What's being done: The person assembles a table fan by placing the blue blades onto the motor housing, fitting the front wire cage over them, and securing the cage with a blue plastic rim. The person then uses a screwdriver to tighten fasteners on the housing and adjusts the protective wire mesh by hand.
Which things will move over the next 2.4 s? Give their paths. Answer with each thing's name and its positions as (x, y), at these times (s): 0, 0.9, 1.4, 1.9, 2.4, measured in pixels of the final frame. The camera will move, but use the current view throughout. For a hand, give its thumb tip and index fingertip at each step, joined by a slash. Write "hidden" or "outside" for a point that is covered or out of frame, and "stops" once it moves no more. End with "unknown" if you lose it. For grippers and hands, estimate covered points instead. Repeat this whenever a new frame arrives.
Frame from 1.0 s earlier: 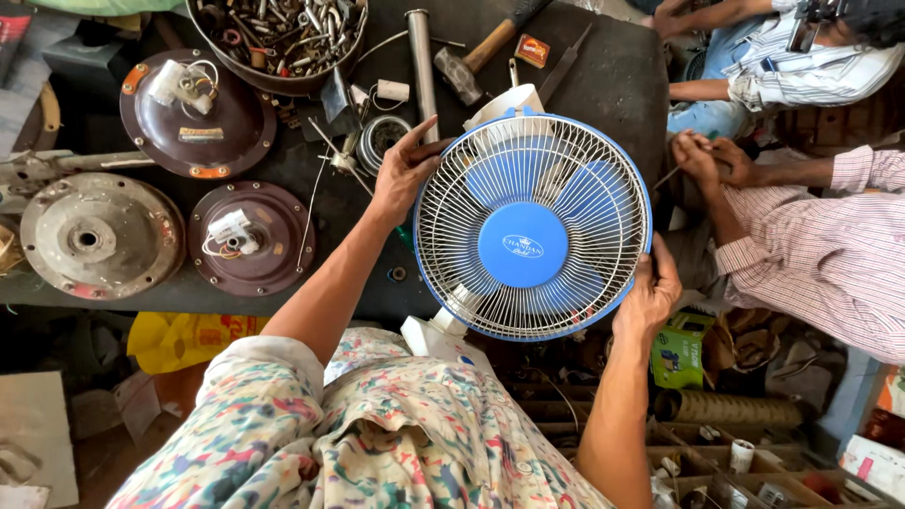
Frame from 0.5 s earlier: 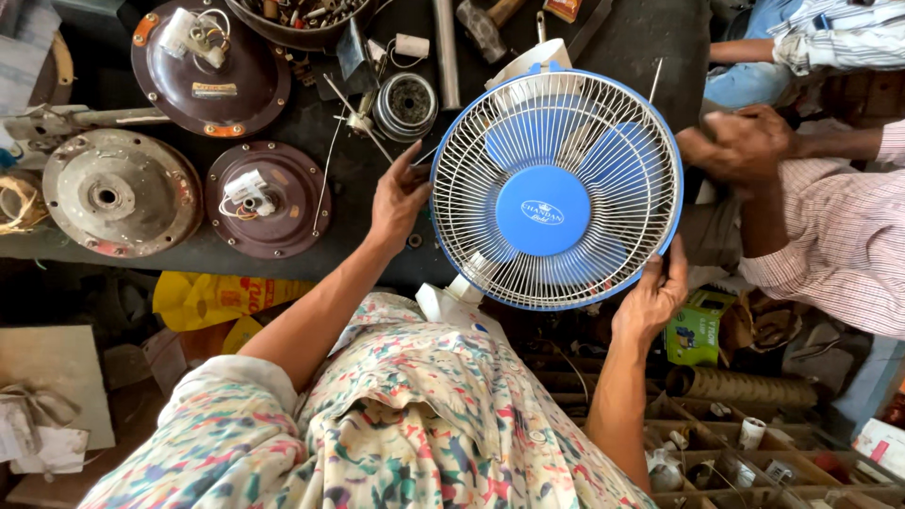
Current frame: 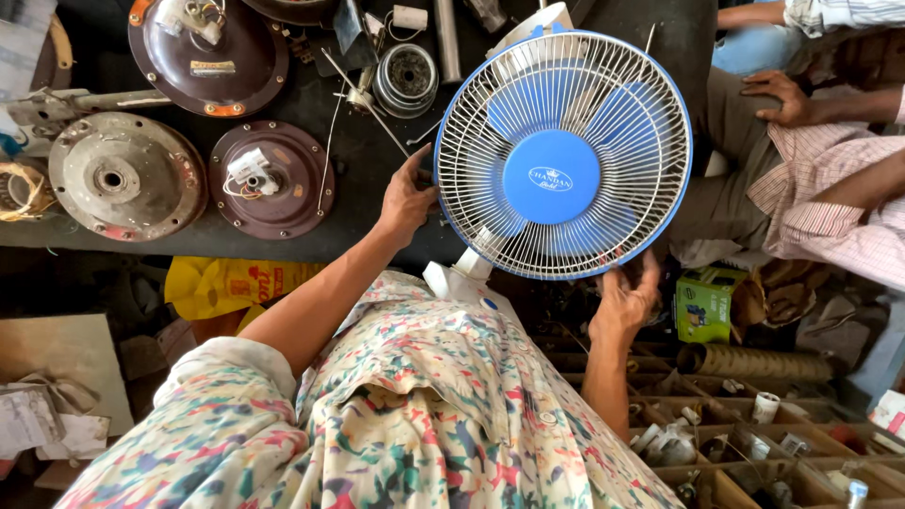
blue and white table fan: (554, 168) (545, 182) (541, 176) (533, 175) (530, 175)
left hand: (442, 188)/(428, 144) (457, 249)/(454, 209) (466, 261)/(466, 230) (453, 231)/(454, 209) (458, 228)/(446, 211)
right hand: (612, 263)/(644, 242) (544, 292)/(573, 278) (532, 294)/(563, 278) (554, 291)/(568, 284) (558, 292)/(566, 283)

